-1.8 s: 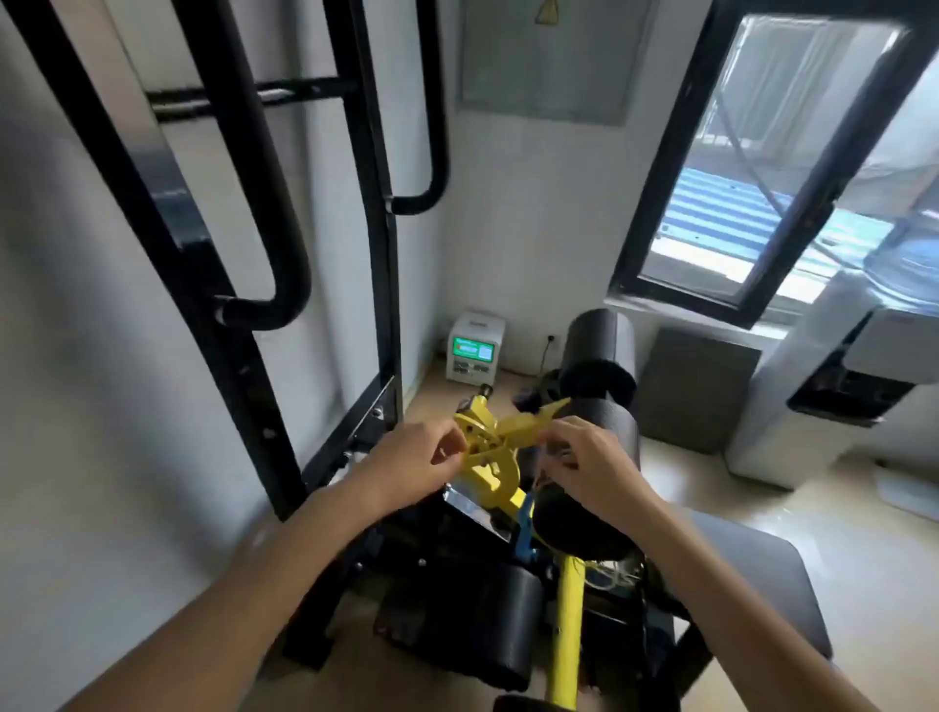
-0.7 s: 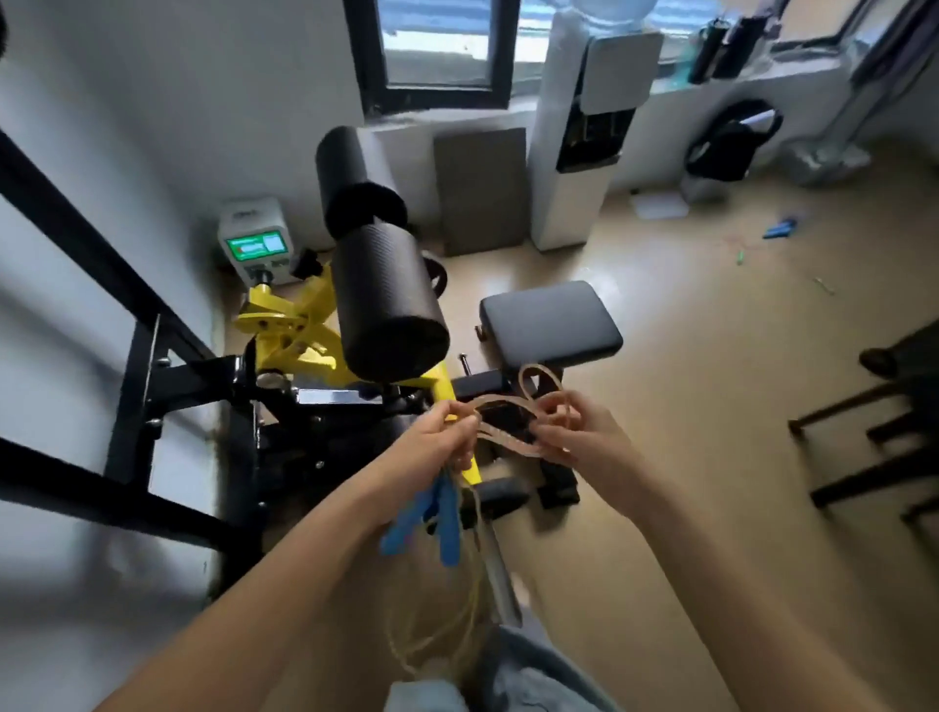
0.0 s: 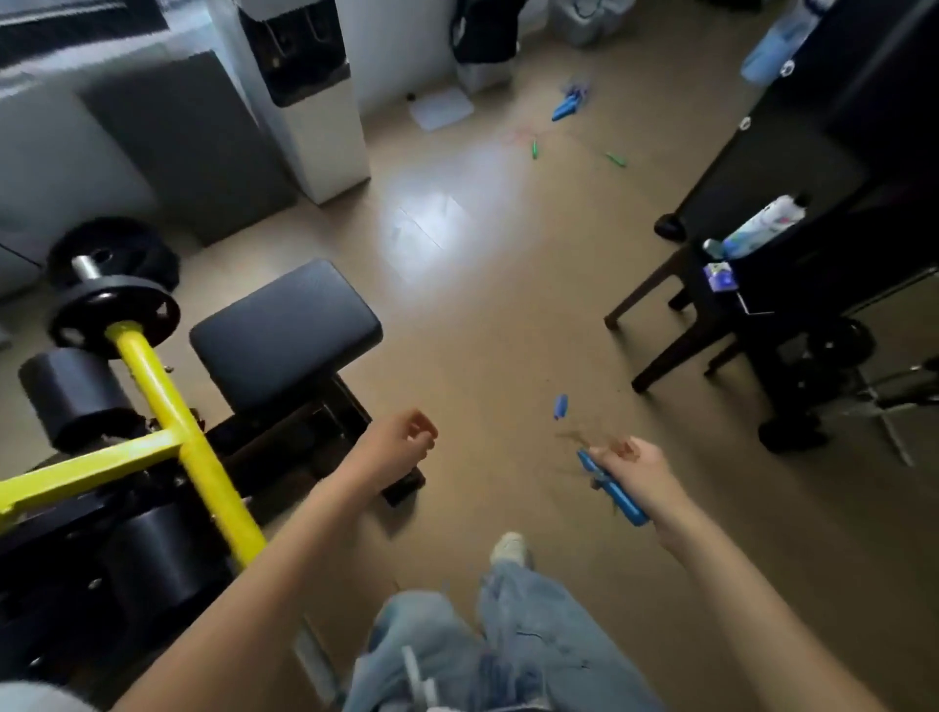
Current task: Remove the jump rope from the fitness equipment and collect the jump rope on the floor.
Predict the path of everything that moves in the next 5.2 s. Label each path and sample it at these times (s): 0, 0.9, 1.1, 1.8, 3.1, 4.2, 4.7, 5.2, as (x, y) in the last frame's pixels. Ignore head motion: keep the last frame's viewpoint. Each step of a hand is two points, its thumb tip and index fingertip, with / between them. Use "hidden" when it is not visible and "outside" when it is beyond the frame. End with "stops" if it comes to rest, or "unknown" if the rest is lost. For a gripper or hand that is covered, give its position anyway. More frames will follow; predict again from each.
orange jump rope with blue handles: (599, 462) (646, 79) (657, 35) outside (563, 67) (541, 130) outside outside
red jump rope with green handles: (540, 144) (540, 144) (540, 144) (540, 144) (555, 150) (532, 200) (581, 77) (672, 14)
purple braided jump rope with light blue handles: (569, 101) (569, 101) (569, 101) (569, 101) (569, 101) (609, 177) (644, 49) outside
left hand: (429, 430)/(437, 434) (536, 34)/(546, 37) outside outside (573, 87)/(574, 82) (559, 137)/(556, 136) outside outside
right hand: (587, 452)/(599, 464) (639, 71)/(643, 80) (651, 27)/(654, 35) outside (568, 67)/(566, 57) (585, 149)/(589, 147) outside outside

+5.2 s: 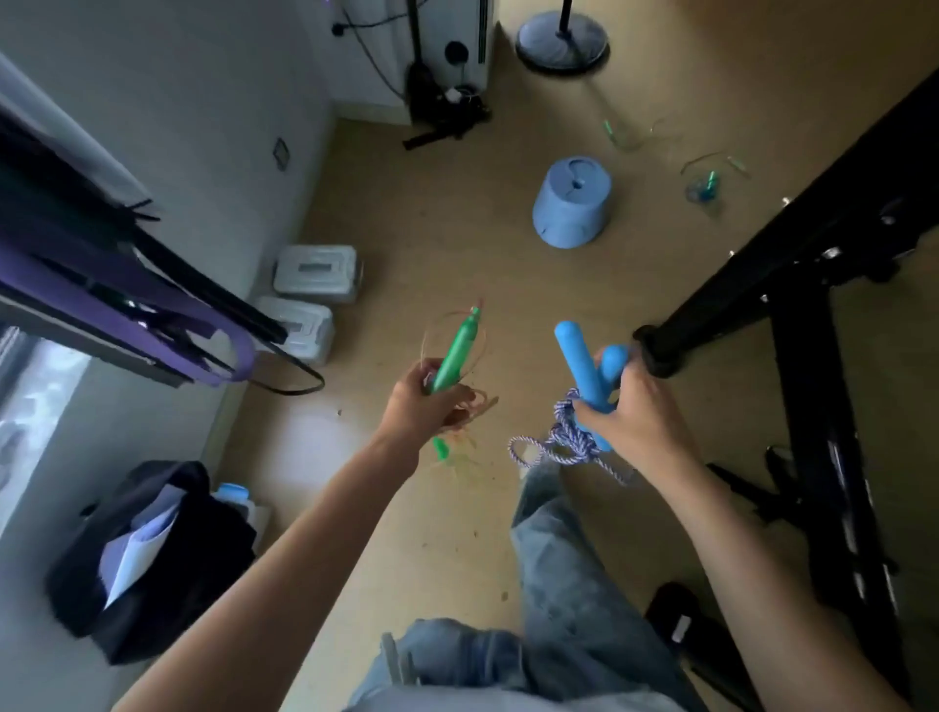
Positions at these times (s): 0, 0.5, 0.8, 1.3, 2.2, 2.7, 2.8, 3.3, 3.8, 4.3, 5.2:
red jump rope with green handles: (455, 374) (466, 228) (461, 199) (421, 219) (411, 241) stops
purple braided jump rope with light blue handles: (580, 411) (493, 226) (483, 206) (435, 214) (437, 245) stops
blue jump rope with green handles: (704, 186) (704, 186) (704, 186) (704, 186) (704, 186) (704, 186) (704, 186) (698, 185) (667, 128) (638, 133) (744, 66)
green jump rope with green handles: (638, 139) (638, 139) (638, 139) (638, 139) (638, 139) (638, 139) (638, 139) (638, 139) (638, 139) (692, 140) (774, 50)
left hand: (468, 399)/(456, 380) (507, 161)/(483, 123) (477, 90)/(459, 73) (411, 83)/(392, 79) outside outside/(700, 1) (702, 8)/(704, 14) (673, 124)/(674, 128) (678, 121)/(672, 121) (657, 126)/(653, 130) (757, 42)/(760, 42)
right hand: (573, 404)/(600, 374) (495, 114)/(506, 88) (467, 58)/(465, 49) (437, 78)/(432, 82) (712, 23)/(705, 23) (779, 22)/(774, 22) (775, 33)/(771, 32) (702, 168)/(700, 171) (687, 102)/(689, 93) (693, 148)/(697, 151) (815, 13)/(807, 11)

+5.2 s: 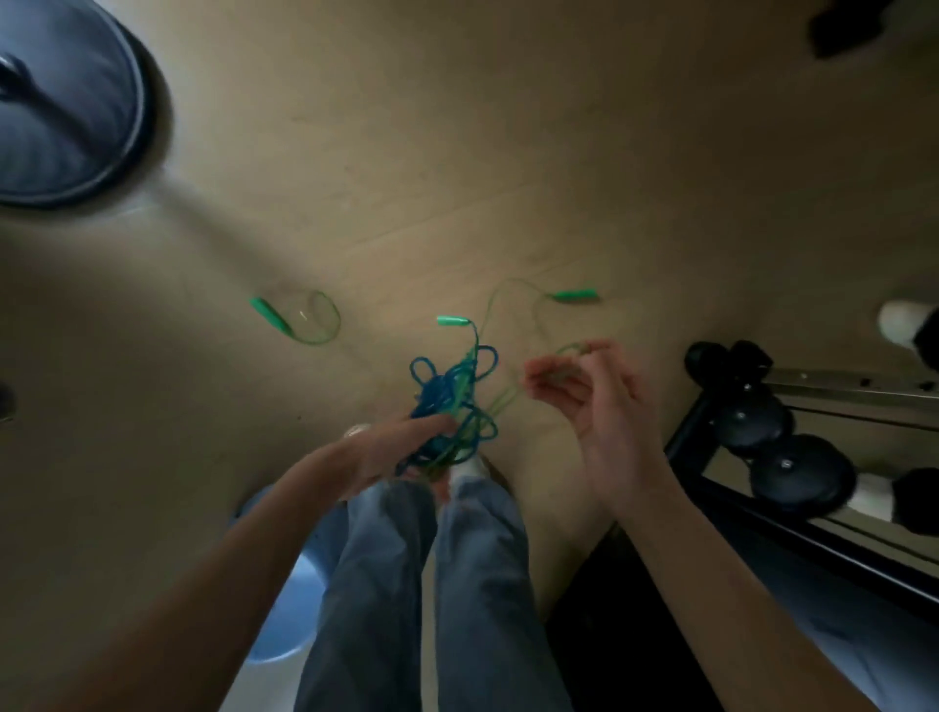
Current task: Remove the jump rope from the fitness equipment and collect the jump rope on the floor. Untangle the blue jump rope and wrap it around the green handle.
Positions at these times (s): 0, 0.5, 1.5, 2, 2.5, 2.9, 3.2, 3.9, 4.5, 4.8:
blue jump rope with green handles: (452, 404) hidden hidden hidden outside outside outside outside outside outside
green jump rope with green handles: (506, 389) outside hidden hidden outside outside outside (0, 668) stops
right hand: (576, 354)/(553, 356) outside/(302, 654) unknown

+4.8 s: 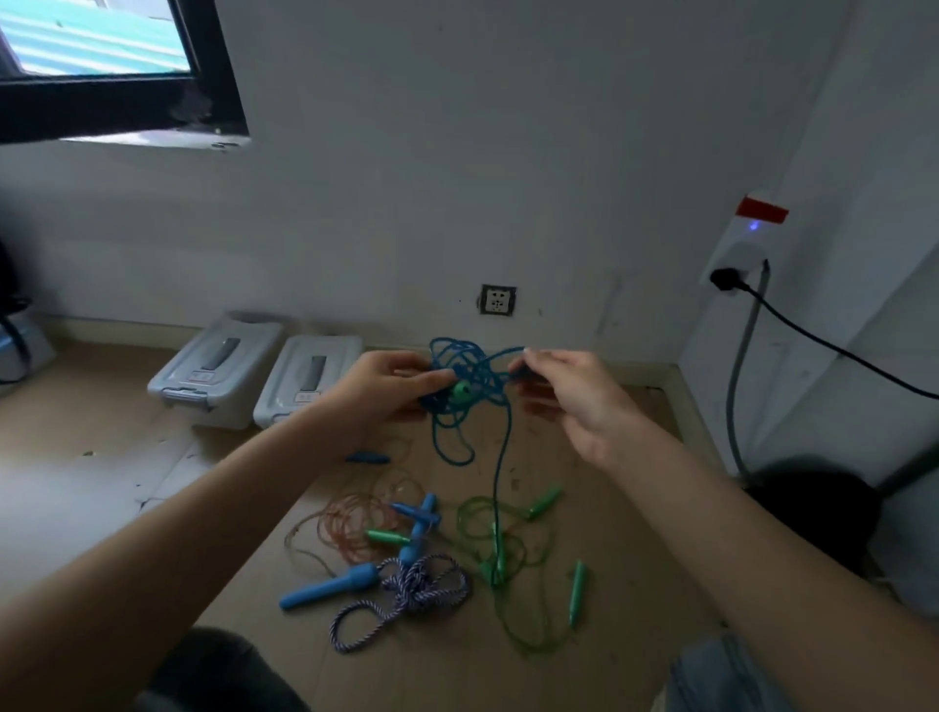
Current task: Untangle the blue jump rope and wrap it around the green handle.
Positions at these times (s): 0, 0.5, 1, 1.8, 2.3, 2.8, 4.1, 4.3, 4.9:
blue jump rope with green handles: (467, 385) (457, 384) (449, 380) (432, 384) (447, 393) (422, 373) (407, 363) (437, 365) (431, 371)
left hand: (454, 374)/(451, 376) (456, 357)/(455, 362) (411, 345)/(423, 351) (417, 354)/(408, 365) (471, 410)/(449, 387) (368, 397)/(372, 391) (387, 320)/(404, 325) (421, 304)/(439, 311) (415, 324)/(428, 330)
right hand: (523, 354)/(509, 371) (472, 341)/(475, 378) (504, 369)/(503, 361) (471, 358)/(485, 339) (461, 399)/(461, 373) (484, 332)/(478, 337) (486, 369)/(495, 388) (454, 395)/(451, 398) (463, 361)/(460, 374)

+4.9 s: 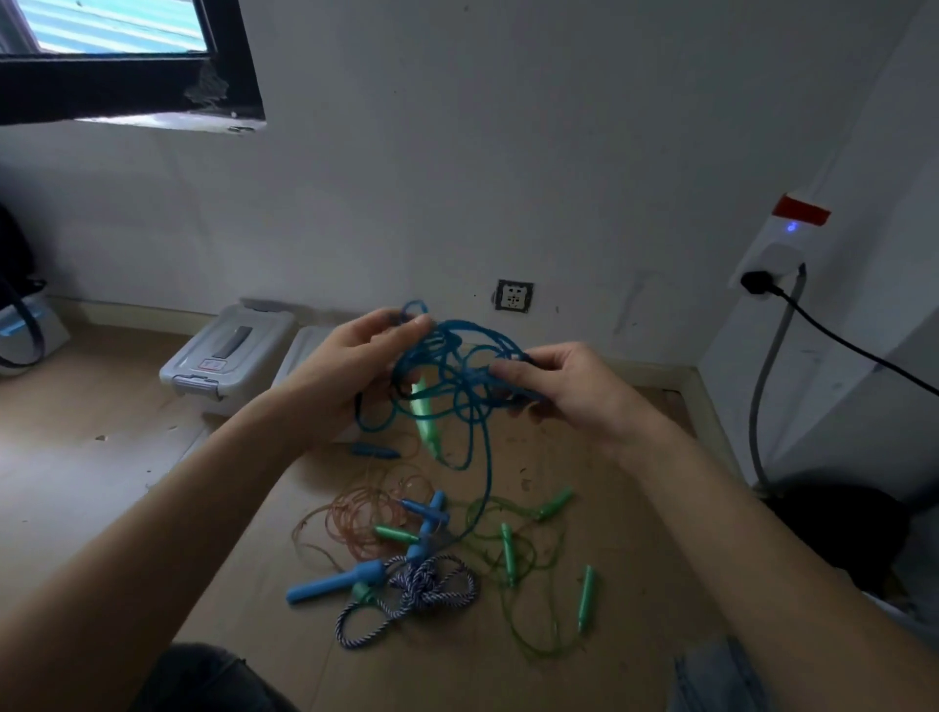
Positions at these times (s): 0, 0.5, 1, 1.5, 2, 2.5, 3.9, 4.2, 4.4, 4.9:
blue jump rope with green handles: (452, 374) (468, 422) (477, 391) (507, 406) (498, 399) (514, 420) (495, 410) (500, 435) (504, 388) (496, 426)
left hand: (437, 325)/(450, 332) (429, 358)/(411, 378) (439, 362)/(435, 373) (437, 370)/(447, 366) (457, 346)/(460, 338) (455, 404)/(460, 400) (446, 380)/(458, 364) (494, 402)/(487, 393) (443, 346)/(437, 354) (505, 432)/(503, 403)
right hand: (486, 365)/(482, 379) (487, 444)/(501, 451) (513, 388)/(508, 386) (506, 365)/(514, 371) (504, 366)/(491, 357) (581, 325)/(561, 353) (545, 346)/(544, 350) (515, 343)/(515, 344) (583, 345)/(583, 351) (509, 335)/(509, 331)

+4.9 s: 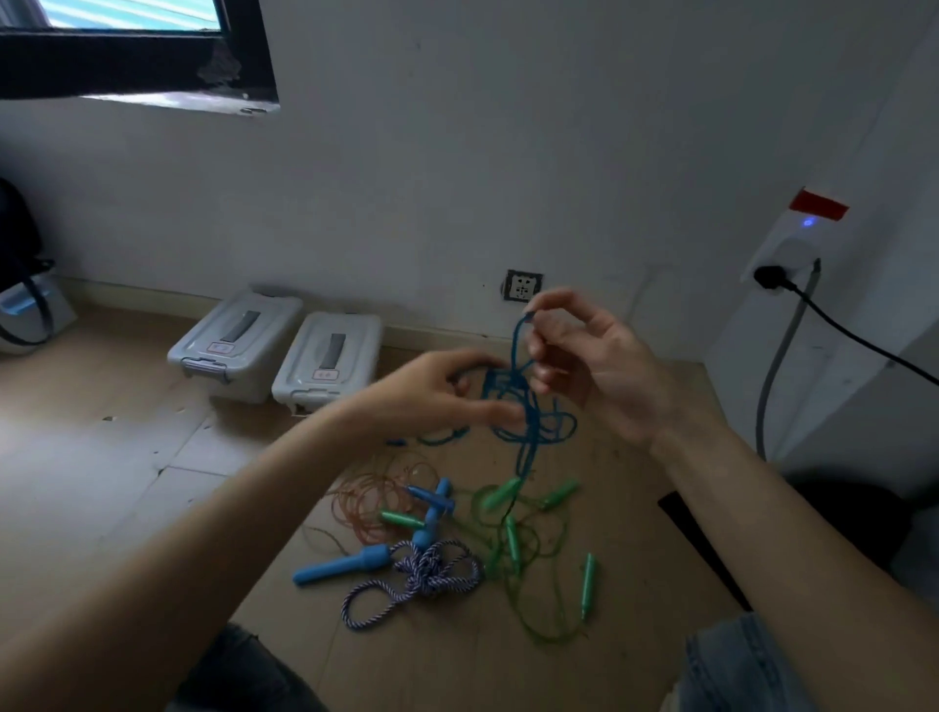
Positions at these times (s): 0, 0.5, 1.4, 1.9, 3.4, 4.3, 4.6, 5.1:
blue jump rope with green handles: (516, 408) (494, 366) (502, 406) (458, 357) (443, 396) (482, 404) (495, 398) (489, 389)
left hand: (524, 414)/(521, 387) (463, 272)/(487, 303) (499, 374)/(516, 356) (379, 263)/(371, 272) (427, 303)/(432, 331) (459, 407)/(477, 403) (490, 399)/(493, 410) (465, 408)/(481, 413)
right hand: (532, 317)/(533, 313) (480, 429)/(457, 399) (516, 330)/(507, 353) (554, 355)/(554, 390) (522, 410)/(530, 410) (513, 350)/(515, 384) (534, 342)/(541, 378) (531, 336)/(520, 369)

